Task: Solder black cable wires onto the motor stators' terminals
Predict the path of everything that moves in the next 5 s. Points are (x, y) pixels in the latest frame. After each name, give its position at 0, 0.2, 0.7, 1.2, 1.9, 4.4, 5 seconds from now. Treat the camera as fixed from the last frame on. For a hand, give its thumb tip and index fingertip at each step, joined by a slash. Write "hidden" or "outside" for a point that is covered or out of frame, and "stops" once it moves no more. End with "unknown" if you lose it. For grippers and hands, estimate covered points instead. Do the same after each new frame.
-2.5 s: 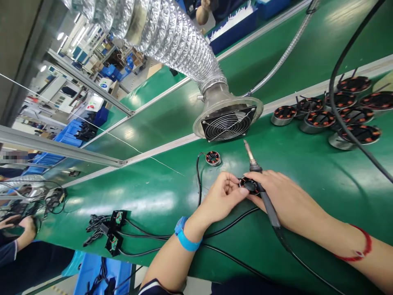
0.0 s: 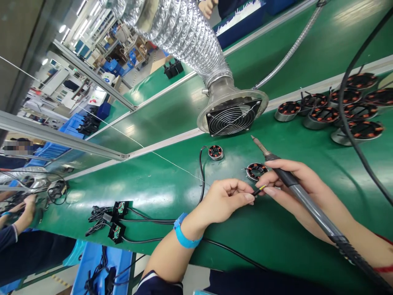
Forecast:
soldering iron: (298, 190) (294, 187) (298, 187) (297, 190) (292, 187) (297, 189) (291, 178)
left hand: (263, 196)/(252, 196) (268, 202)/(253, 199) (252, 185)/(249, 206) (265, 192)/(261, 212) (259, 190)/(247, 192) (238, 175)/(237, 180) (239, 176)/(238, 180)
right hand: (263, 184)/(263, 166) (265, 186)/(261, 169) (261, 189)/(269, 169) (265, 192)/(269, 173) (262, 184)/(261, 166) (289, 195)/(278, 188) (268, 174)/(258, 157)

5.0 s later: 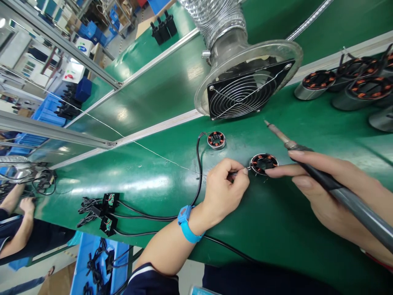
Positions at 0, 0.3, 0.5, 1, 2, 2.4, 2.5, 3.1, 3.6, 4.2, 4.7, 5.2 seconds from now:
soldering iron: (329, 182) (300, 181) (287, 177) (289, 166) (280, 191) (289, 187) (302, 182) (303, 172) (296, 180) (281, 176) (286, 172) (352, 204)
round motor stator with copper coils: (264, 164) (262, 167) (259, 169) (263, 168) (262, 168) (261, 168) (269, 170) (273, 166) (270, 172) (258, 164) (263, 166) (265, 166)
black cable: (157, 219) (156, 220) (155, 221) (153, 221) (152, 224) (151, 224) (150, 224) (153, 224) (150, 226) (150, 227) (150, 225) (152, 222)
left hand: (245, 171)/(243, 176) (243, 170)/(242, 175) (244, 169)/(242, 174) (249, 166)/(244, 172) (247, 171)/(244, 176) (249, 170)/(245, 174) (252, 168)/(243, 172) (257, 170)/(249, 174) (256, 173)/(251, 177) (242, 165)/(238, 169) (244, 167)/(241, 171) (244, 164)/(244, 169)
right hand: (288, 172)/(278, 151) (269, 168)/(258, 157) (263, 166)/(249, 158) (261, 165)/(251, 147) (263, 174)/(244, 167) (258, 174)/(253, 163) (263, 169)/(268, 149) (266, 166)/(267, 145) (264, 171)/(261, 155) (254, 168)/(248, 149) (256, 162)/(253, 143) (321, 200)/(319, 189)

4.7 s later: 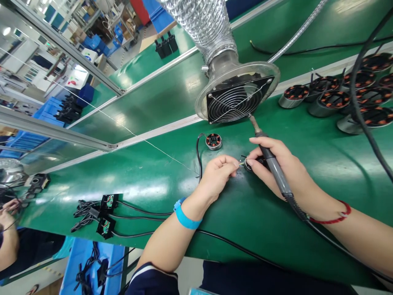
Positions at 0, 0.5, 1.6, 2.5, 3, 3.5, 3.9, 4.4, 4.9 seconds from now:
soldering iron: (274, 166) (324, 187) (310, 196) (274, 168) (274, 165) (272, 170) (275, 169) (273, 174) (300, 167)
black cable: (154, 218) (155, 215) (160, 211) (156, 214) (154, 215) (157, 214) (158, 214) (157, 218) (159, 215)
left hand: (239, 165)/(237, 168) (239, 162)/(239, 166) (238, 162)/(239, 166) (238, 161)/(238, 165) (237, 162)/(236, 163) (241, 161)/(240, 164) (243, 165)/(247, 171) (239, 166)/(242, 169) (245, 167)/(244, 168)
right hand: (249, 159)/(245, 143) (301, 186)/(300, 178) (288, 187)/(283, 185) (251, 163)/(246, 146) (254, 160)/(248, 143) (251, 161)/(246, 147) (252, 162)/(248, 147) (256, 167)/(245, 153) (269, 158)/(262, 138)

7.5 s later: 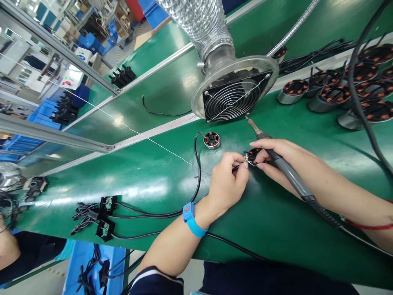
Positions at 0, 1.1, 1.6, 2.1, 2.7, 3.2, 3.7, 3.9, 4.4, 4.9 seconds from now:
soldering iron: (284, 166) (276, 175) (286, 169) (284, 164) (280, 168) (278, 170) (275, 171) (282, 162) (285, 175) (278, 184)
round motor stator with copper coils: (254, 157) (253, 165) (256, 165) (262, 179) (263, 182) (263, 184) (257, 179) (262, 178) (256, 172) (256, 172)
left hand: (245, 165)/(242, 162) (250, 159)/(237, 166) (248, 165)/(239, 168) (250, 165)/(242, 174) (249, 167)/(240, 173) (250, 168)/(243, 174) (243, 164)/(236, 170) (247, 168)/(238, 173) (248, 167)/(242, 173) (248, 170)/(247, 177)
right hand: (260, 160)/(248, 148) (253, 170)/(245, 155) (256, 163)/(251, 147) (254, 163)/(251, 145) (253, 168)/(246, 149) (252, 165)/(245, 148) (252, 168)/(245, 154) (252, 164)/(250, 148) (255, 169)/(253, 153) (265, 175)/(241, 163)

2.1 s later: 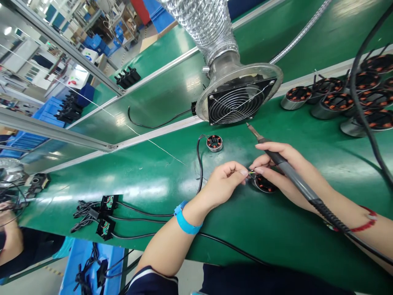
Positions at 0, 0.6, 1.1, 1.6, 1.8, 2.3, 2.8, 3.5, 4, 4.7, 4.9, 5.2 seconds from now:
soldering iron: (286, 168) (283, 172) (280, 174) (277, 175) (285, 167) (287, 179) (281, 188) (281, 185) (279, 182) (278, 191) (269, 190) (280, 187)
round motor stator with copper coils: (265, 183) (266, 186) (265, 188) (259, 182) (264, 182) (258, 176) (258, 175) (258, 179) (258, 184) (257, 189) (254, 189) (258, 185)
black cable: (154, 220) (154, 221) (154, 221) (153, 221) (153, 222) (153, 222) (154, 220) (152, 221) (152, 223) (150, 226) (150, 228) (150, 230)
left hand: (253, 169)/(244, 177) (252, 170)/(243, 176) (253, 171)/(245, 177) (245, 167)/(238, 173) (249, 171)/(240, 175) (250, 171)/(244, 176) (250, 173)/(249, 180) (254, 173)/(246, 178) (251, 172)/(245, 177) (250, 171)/(240, 177) (245, 171)/(238, 177) (248, 174)/(242, 179)
right hand: (256, 166)/(254, 149) (255, 171)/(249, 152) (255, 168)/(248, 151) (255, 172)/(247, 157) (255, 167)/(252, 152) (258, 172)/(256, 157) (267, 179)/(244, 166) (260, 174)/(248, 162) (257, 174)/(248, 160) (254, 178)/(247, 169) (252, 178)/(242, 170) (258, 174)/(251, 165)

